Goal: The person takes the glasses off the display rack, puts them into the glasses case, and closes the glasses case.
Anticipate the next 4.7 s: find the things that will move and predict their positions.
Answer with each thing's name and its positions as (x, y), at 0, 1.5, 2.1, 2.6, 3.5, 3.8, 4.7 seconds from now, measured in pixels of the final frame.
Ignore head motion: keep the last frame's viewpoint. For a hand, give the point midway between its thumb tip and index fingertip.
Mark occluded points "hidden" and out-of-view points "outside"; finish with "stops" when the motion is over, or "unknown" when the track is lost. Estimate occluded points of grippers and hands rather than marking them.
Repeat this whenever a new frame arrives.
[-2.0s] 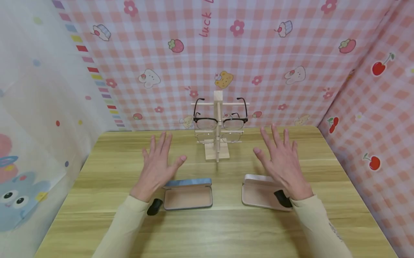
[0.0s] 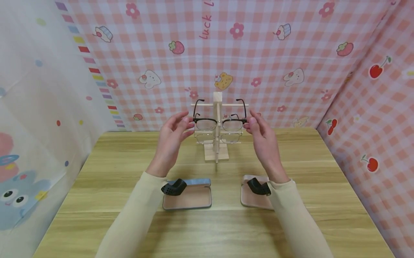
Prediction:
black half-rim glasses: (219, 123) (219, 127) (221, 134) (221, 144) (220, 153) (220, 155) (218, 157)
left hand: (188, 115) (191, 117) (193, 127) (192, 137) (192, 146) stops
right hand: (248, 114) (244, 115) (247, 123) (245, 133) (241, 149) (240, 152) (238, 155)

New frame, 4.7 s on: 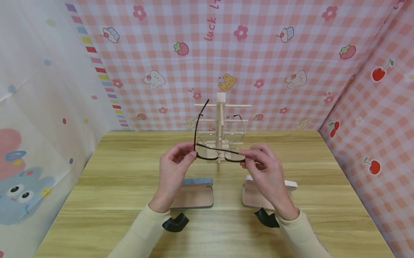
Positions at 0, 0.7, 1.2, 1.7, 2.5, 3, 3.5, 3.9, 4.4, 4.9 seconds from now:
black half-rim glasses: (221, 157) (221, 157) (220, 158) (219, 158) (217, 159) (217, 159) (218, 160) (217, 161) (209, 165) (202, 170)
left hand: (195, 148) (195, 149) (195, 149) (194, 151) (194, 153) (194, 155) (194, 157) (194, 159) (186, 162) (179, 168)
right hand: (241, 154) (240, 155) (239, 156) (237, 155) (235, 156) (237, 157) (239, 158) (236, 155) (227, 164) (220, 168)

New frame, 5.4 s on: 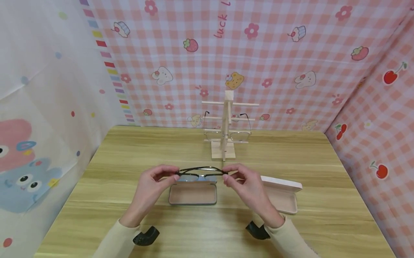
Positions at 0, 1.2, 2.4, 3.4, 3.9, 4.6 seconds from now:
black half-rim glasses: (202, 175) (195, 190) (194, 192) stops
left hand: (180, 172) (175, 184) (176, 186) (172, 186) (163, 175) (174, 175)
right hand: (221, 172) (214, 185) (211, 186) (216, 185) (221, 174) (210, 173)

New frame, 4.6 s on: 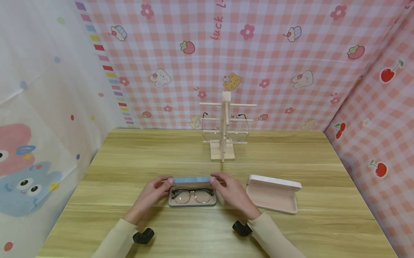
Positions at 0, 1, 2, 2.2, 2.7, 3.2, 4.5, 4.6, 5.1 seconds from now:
left hand: (173, 176) (174, 181) (174, 188) (174, 188) (175, 191) (175, 191) (190, 150) (191, 146) (194, 137)
right hand: (209, 174) (207, 181) (207, 190) (207, 191) (208, 195) (208, 193) (248, 147) (249, 145) (252, 136)

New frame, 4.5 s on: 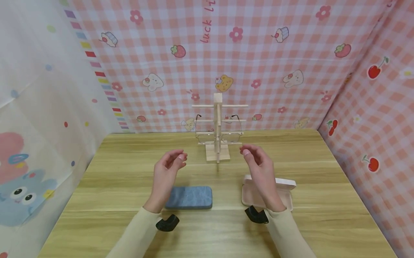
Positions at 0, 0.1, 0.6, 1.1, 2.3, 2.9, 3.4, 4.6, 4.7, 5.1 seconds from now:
thin gold wire-frame glasses: (219, 137) (219, 137) (219, 137) (219, 136) (219, 136) (220, 143) (219, 150) (217, 162) (217, 164) (218, 167)
left hand: (184, 152) (184, 148) (187, 139) (193, 133) (196, 131) (195, 135) (194, 142) (191, 155) (192, 155) (192, 159)
right hand: (241, 147) (242, 145) (245, 136) (243, 130) (239, 128) (240, 132) (240, 138) (239, 150) (240, 151) (239, 156)

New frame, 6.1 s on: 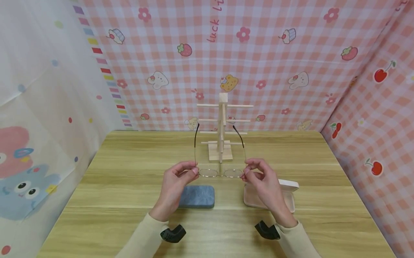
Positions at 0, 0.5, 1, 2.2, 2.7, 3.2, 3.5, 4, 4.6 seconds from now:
right hand: (242, 165) (240, 168) (238, 169) stops

